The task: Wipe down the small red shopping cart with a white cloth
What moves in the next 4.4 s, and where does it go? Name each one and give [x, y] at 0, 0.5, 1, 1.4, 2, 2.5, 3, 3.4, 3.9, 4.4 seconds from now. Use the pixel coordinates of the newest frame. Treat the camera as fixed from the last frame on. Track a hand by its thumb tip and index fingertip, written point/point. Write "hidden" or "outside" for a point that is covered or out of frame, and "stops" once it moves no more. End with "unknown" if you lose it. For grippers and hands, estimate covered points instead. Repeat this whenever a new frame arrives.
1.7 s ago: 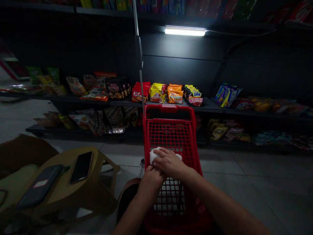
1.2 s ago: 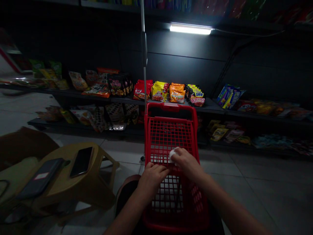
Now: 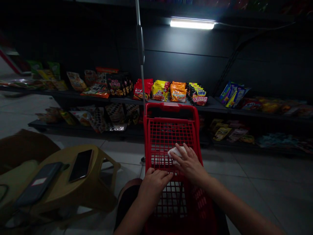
white cloth: [175, 153] [151, 155] [164, 156] [190, 163] [188, 170] [172, 168] [178, 130] [180, 132] [186, 166] [188, 132]
right hand: [177, 165]/[171, 154] [158, 161]/[150, 157] [168, 162]/[164, 159] [196, 169]/[189, 167] [193, 176]/[186, 175] [178, 181]/[169, 174] [181, 132]/[178, 128] [185, 138]/[181, 133] [192, 173]/[186, 165] [188, 136]/[188, 132]

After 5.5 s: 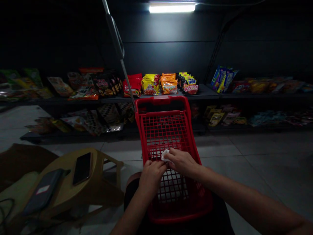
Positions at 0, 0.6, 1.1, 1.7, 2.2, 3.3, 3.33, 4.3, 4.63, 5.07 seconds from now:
white cloth: [166, 155] [159, 132] [154, 123] [149, 140] [144, 155] [138, 123] [138, 124] [189, 126] [193, 149] [185, 120]
right hand: [169, 161]/[165, 157] [159, 138]/[158, 132] [156, 120]/[155, 119] [148, 136]/[148, 135] [146, 160]/[145, 159] [135, 122]/[136, 121] [136, 125]/[137, 124] [189, 125]/[189, 124] [193, 146]/[194, 146] [186, 118]/[187, 117]

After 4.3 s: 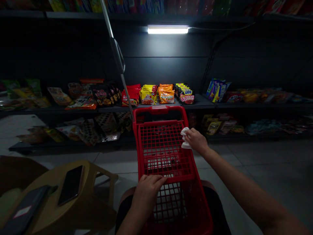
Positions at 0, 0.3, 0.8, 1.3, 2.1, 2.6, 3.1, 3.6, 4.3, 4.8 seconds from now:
white cloth: [185, 136] [190, 161] [182, 130] [176, 139] [164, 158] [156, 142] [156, 131] [148, 128] [142, 132] [176, 127]
right hand: [186, 136]/[186, 135] [190, 158]/[191, 158] [182, 129]/[183, 127] unknown

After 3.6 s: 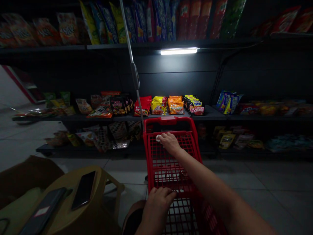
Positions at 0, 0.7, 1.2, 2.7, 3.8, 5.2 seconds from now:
white cloth: [159, 138] [154, 142] [187, 138] [187, 149] [156, 180] [176, 170]
right hand: [161, 141]/[158, 139] [152, 151]/[148, 143] [190, 139]/[190, 138] [189, 159]/[186, 158] [160, 188]/[156, 189] [183, 192]/[175, 190]

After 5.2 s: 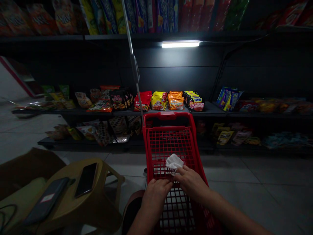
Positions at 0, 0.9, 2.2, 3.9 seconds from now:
white cloth: [174, 163] hidden [175, 133] [163, 153]
small red shopping cart: [175, 174] [174, 169] [176, 168] [185, 172]
left hand: [167, 189]/[174, 185] [154, 181]/[145, 165] [153, 182]/[148, 164] [158, 164]/[155, 157]

